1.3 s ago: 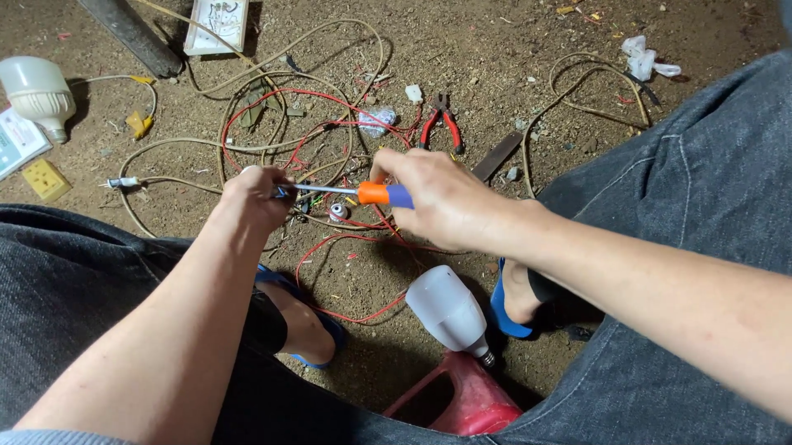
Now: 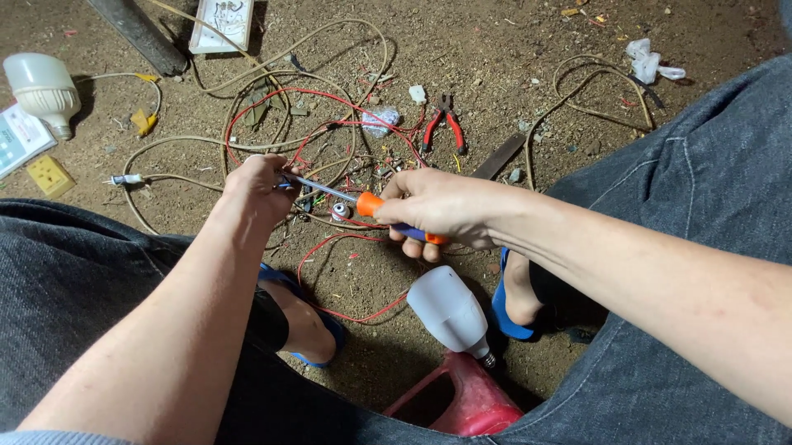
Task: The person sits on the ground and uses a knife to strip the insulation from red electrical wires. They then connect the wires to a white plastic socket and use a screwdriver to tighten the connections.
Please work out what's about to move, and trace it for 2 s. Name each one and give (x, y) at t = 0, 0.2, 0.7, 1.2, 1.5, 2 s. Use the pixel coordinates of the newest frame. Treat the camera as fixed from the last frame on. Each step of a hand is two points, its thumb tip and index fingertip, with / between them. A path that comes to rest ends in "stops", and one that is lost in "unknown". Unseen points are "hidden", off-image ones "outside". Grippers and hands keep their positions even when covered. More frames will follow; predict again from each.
orange and purple screwdriver: (366, 205) (367, 207) (368, 209) (362, 195) (360, 188) (368, 174)
white plastic socket: (282, 180) (281, 182) (281, 184) (266, 160) (262, 152) (261, 152)
left hand: (278, 157)/(269, 162) (278, 160)/(270, 163) (281, 162)/(269, 166) (252, 138)/(257, 146) (237, 143)/(258, 146) (235, 146)/(260, 155)
right hand: (383, 211)/(384, 216) (378, 213)/(387, 218) (381, 209)/(384, 221) (380, 197)/(380, 221) (378, 194)/(377, 214) (384, 182)/(386, 181)

